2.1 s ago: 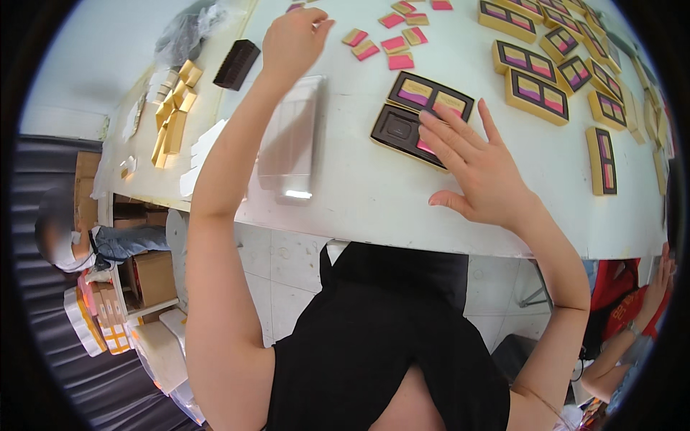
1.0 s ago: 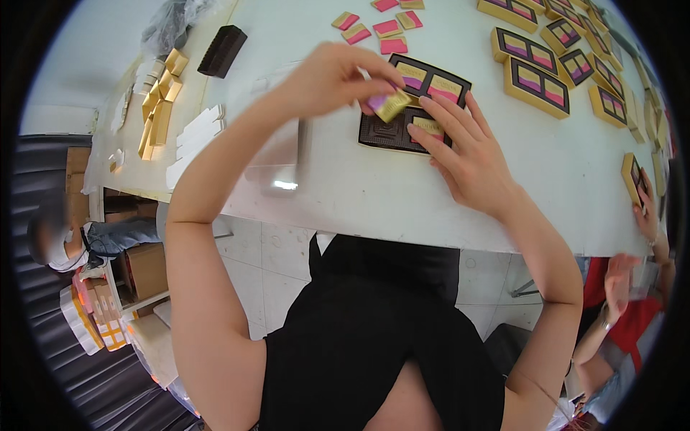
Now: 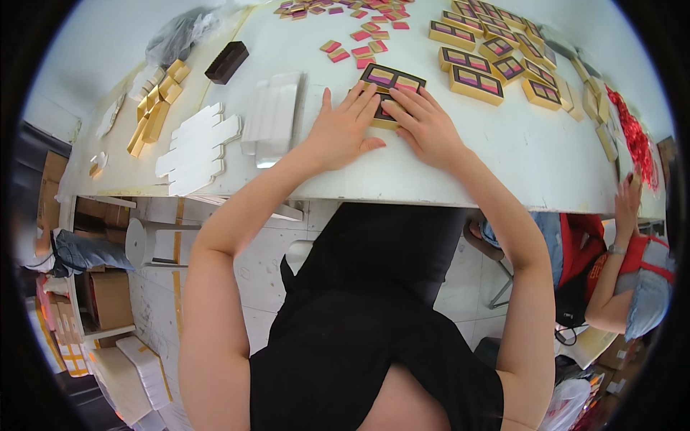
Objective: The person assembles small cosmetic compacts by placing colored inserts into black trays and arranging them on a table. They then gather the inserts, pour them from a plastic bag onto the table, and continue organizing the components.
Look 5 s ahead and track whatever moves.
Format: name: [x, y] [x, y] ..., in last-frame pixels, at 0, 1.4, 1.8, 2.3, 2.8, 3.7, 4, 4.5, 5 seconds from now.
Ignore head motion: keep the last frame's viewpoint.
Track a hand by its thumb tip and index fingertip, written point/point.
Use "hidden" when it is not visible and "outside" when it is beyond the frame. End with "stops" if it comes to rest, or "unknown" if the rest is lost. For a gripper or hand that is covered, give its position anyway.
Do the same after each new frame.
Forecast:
gold box with black two-slot tray: [388, 111] [480, 90] stops
pile of pink and gold inserts: [369, 30] outside [382, 4] outside outside outside outside outside outside
left hand: [380, 140]/[375, 98] [328, 64]/[333, 47] [344, 43]/[343, 26] [321, 52]/[319, 40] [357, 40]/[359, 24] [346, 44]/[337, 22] [331, 23]/[319, 8] [307, 10]/[301, 2] [344, 21]/[339, 8]
right hand: [400, 129]/[387, 105] [380, 41]/[376, 22] [362, 43]/[364, 31] [381, 29]/[380, 16] [375, 34]/[373, 20] [355, 15]/[357, 8] [355, 7]/[354, 3] [345, 14]/[345, 9] [381, 27]/[380, 28]

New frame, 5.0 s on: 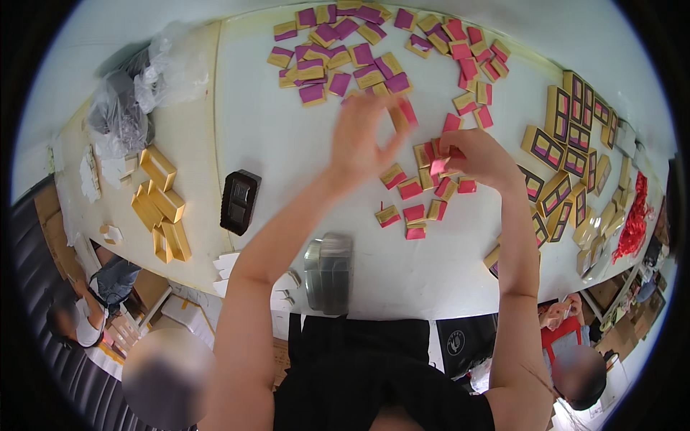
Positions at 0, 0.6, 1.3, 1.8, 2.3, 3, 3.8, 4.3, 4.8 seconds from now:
pile of purple and gold inserts: [336, 54] [328, 54] [339, 72] [338, 89] [334, 95] [338, 106] [346, 117] [333, 128] [331, 122]
pile of pink and gold inserts: [469, 70] [464, 125] [445, 158] [460, 142] [465, 153] [455, 165] [455, 165] [460, 164] [455, 164]
left hand: [402, 129]/[398, 100] [428, 71]/[422, 41] [317, 58]/[294, 28] [340, 53]/[342, 21] [344, 146]/[343, 98] [345, 37]/[343, 9] [332, 85]/[327, 49] [352, 109]/[362, 72] [303, 113]/[285, 81]
right hand: [451, 145]/[449, 142] [456, 86]/[453, 63] [440, 82]/[446, 64] [355, 51]/[362, 25] [412, 114]/[427, 92] [390, 96]/[389, 78] [444, 76]/[444, 48] [377, 157]/[384, 129] [395, 200]/[403, 175]

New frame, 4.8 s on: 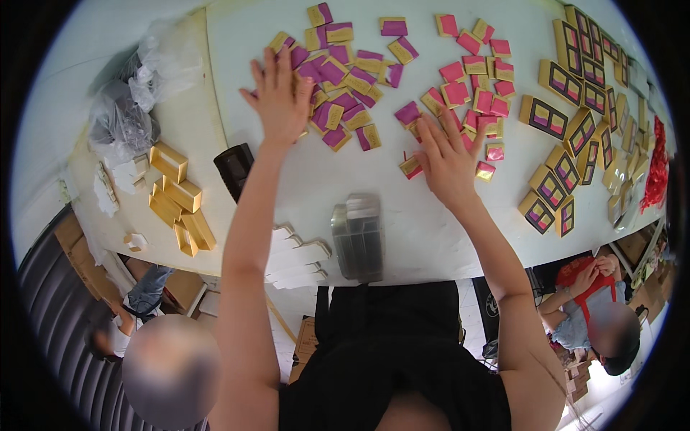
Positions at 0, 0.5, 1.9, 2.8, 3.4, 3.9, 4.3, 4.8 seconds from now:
pile of purple and gold inserts: [336, 81] [333, 76] [350, 87] hidden hidden hidden hidden hidden
pile of pink and gold inserts: [472, 97] [477, 105] [475, 123] stops
white folding chair: hidden hidden hidden [392, 314] [374, 327] [323, 295] stops
left hand: [306, 77]/[281, 49] [357, 156]/[326, 99] [375, 158]/[390, 135] [484, 258]/[483, 246] [523, 282]/[525, 278] [445, 338]/[447, 334] [419, 352]/[419, 348] [407, 356]/[409, 354]
right hand: [416, 150]/[421, 122] [394, 126]/[402, 94] [456, 234]/[486, 221] [390, 356]/[396, 362] [329, 365]/[321, 367] [270, 330]/[260, 324] [320, 350]/[318, 346] [390, 363]/[386, 359]

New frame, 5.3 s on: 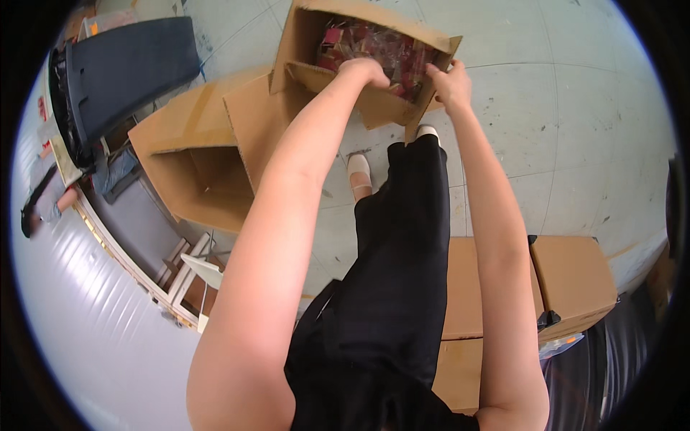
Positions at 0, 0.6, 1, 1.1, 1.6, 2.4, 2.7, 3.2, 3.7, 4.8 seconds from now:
small open cardboard box: [367, 62] [393, 121] [397, 119] [392, 117] [247, 428] [129, 330] [115, 307] [109, 279] [111, 276] [106, 285]
clear plastic bag: [377, 52] [355, 130] [351, 129] [346, 131] outside [136, 365] [116, 332] [105, 309] [107, 295] [100, 293]
left hand: [376, 90]/[369, 78] [358, 146]/[330, 119] [328, 128]/[312, 126] [318, 124]/[310, 129] [252, 364]/[259, 350] [161, 344]/[170, 346] [144, 321]/[152, 322] [122, 297]/[119, 296] [122, 286]/[125, 288] [103, 283]/[101, 281]
right hand: [427, 67]/[449, 68] [463, 142]/[467, 137] [469, 137]/[474, 132] [472, 137]/[477, 130] unknown

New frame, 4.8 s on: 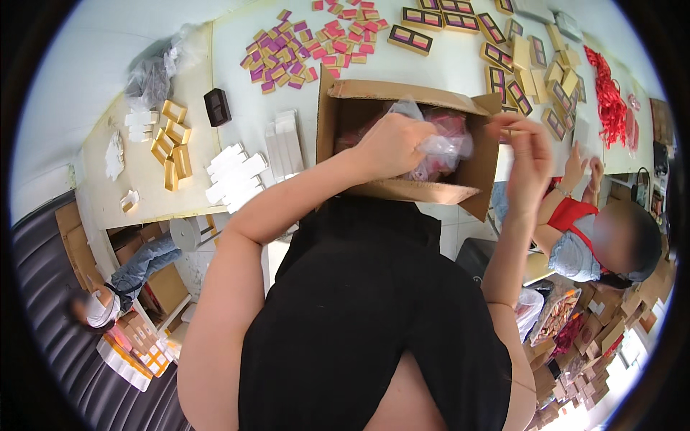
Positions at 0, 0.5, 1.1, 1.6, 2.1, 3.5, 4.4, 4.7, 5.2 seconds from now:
small open cardboard box: [404, 140] [393, 157] [407, 137] stops
clear plastic bag: [426, 140] [482, 41] [388, 10] [363, 9] outside outside outside outside outside
right hand: [517, 129]/[507, 124] [548, 77]/[519, 53] [417, 4]/[399, 2] outside outside outside outside outside outside

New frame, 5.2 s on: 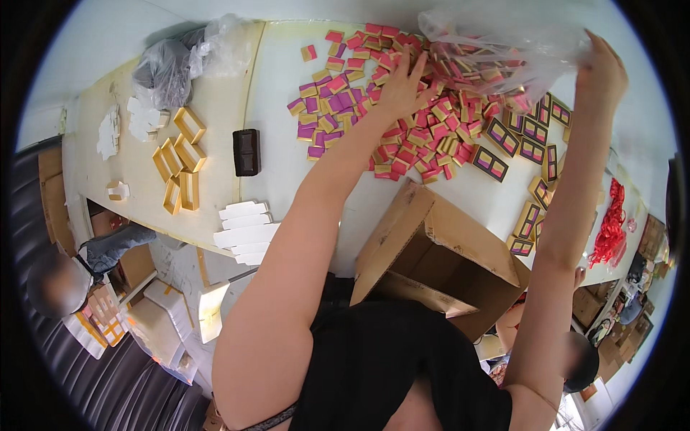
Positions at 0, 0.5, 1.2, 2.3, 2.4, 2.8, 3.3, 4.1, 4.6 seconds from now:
small open cardboard box: [440, 259] [440, 259] [440, 259] [440, 259] [440, 259] [440, 259] [440, 259] [440, 259] [435, 294]
clear plastic bag: [496, 52] [509, 58] [495, 58] [503, 58] [496, 63] [430, 25] [411, 124] [421, 285] [469, 271]
left hand: [436, 90]/[425, 55] [391, 58]/[381, 35] [515, 54]/[508, 30] [512, 31]/[516, 8] [510, 39]/[516, 22] outside [363, 106]/[357, 64] [407, 292]/[409, 287] [454, 273]/[466, 266]

